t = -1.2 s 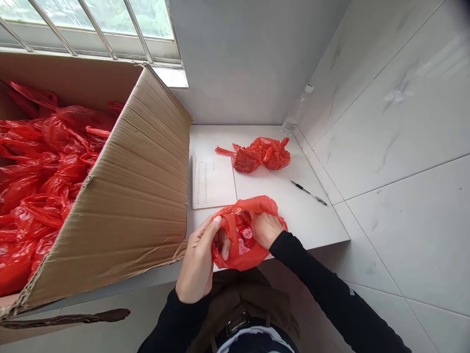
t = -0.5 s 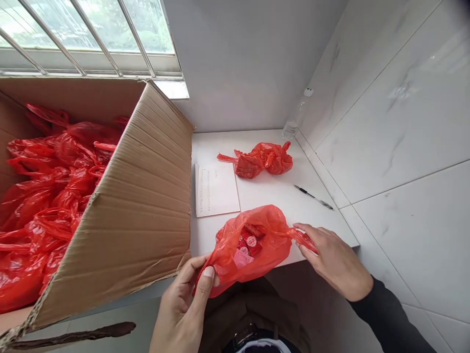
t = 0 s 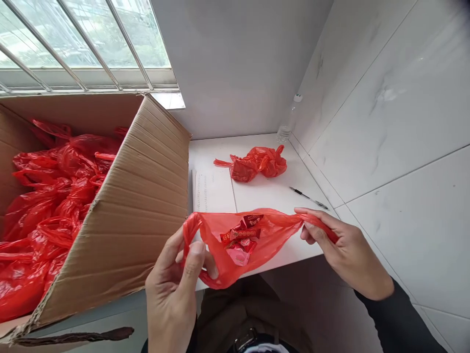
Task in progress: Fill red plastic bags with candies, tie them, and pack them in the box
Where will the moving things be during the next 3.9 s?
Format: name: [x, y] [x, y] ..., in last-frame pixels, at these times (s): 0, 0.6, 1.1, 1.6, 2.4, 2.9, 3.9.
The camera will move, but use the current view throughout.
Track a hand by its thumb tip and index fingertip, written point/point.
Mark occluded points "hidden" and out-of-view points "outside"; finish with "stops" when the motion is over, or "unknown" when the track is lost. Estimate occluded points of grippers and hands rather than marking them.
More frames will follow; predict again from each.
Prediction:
red plastic bag of candies: [244, 245] [245, 244] [243, 241] [241, 243] [243, 235] stops
left hand: [203, 245]/[201, 222] [222, 259]/[213, 236] [225, 253]/[215, 232] [220, 253]/[206, 231] [224, 252]/[207, 226] [225, 250]/[209, 225] [222, 248]/[205, 223]
right hand: [302, 224]/[291, 214] [249, 238]/[239, 234] [251, 223]/[248, 225] [242, 223]/[255, 241] [249, 232]/[246, 229] [251, 226]/[246, 223] [256, 235]/[252, 233]

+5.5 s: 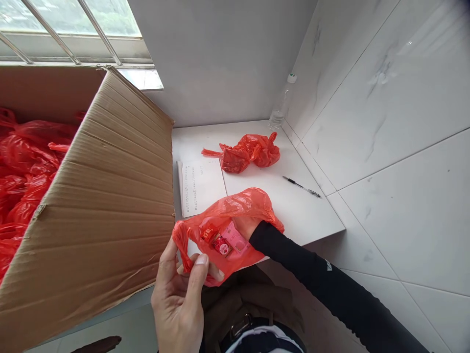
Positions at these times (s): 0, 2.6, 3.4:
left hand: [205, 256]/[183, 229] [213, 253]/[193, 227] [212, 248]/[191, 220]
right hand: [228, 216]/[226, 222] [226, 231]/[220, 233] [235, 216]/[227, 218]

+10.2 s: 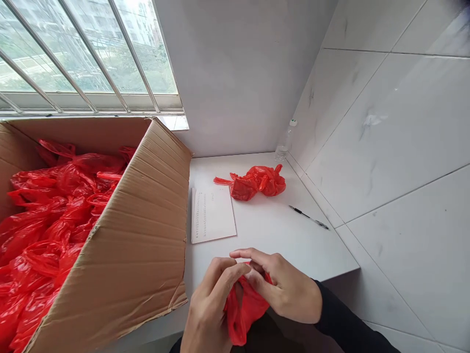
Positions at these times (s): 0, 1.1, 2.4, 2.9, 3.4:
red plastic bag of candies: [245, 302] [252, 296] [258, 285] [261, 282] [246, 290]
left hand: [239, 285]/[252, 275] [242, 286]/[256, 261] [250, 285]/[259, 267] [250, 276]/[257, 267] [251, 286]/[255, 270]
right hand: [245, 271]/[230, 262] [254, 270]/[249, 266] unknown

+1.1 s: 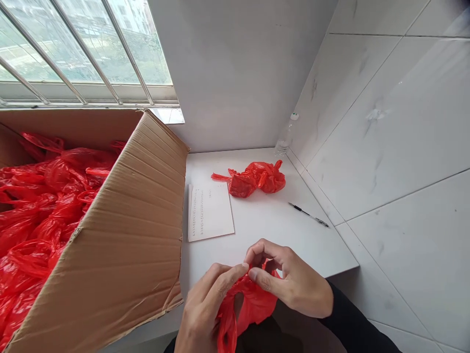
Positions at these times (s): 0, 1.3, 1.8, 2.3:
red plastic bag of candies: [248, 302] [254, 290] [258, 287] [241, 296]
left hand: [237, 291]/[252, 266] [247, 290]/[256, 270] [246, 280]/[254, 270] [247, 291]/[252, 274]

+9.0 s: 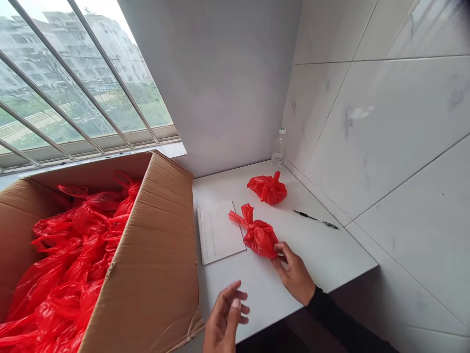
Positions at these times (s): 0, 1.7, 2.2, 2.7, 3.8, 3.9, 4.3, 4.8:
small knotted red plastic bag: [259, 236] [273, 292] [268, 293] hidden [272, 292] [271, 292] [269, 297] [270, 291]
right hand: [272, 256]/[271, 254] [287, 273]/[287, 279] unknown

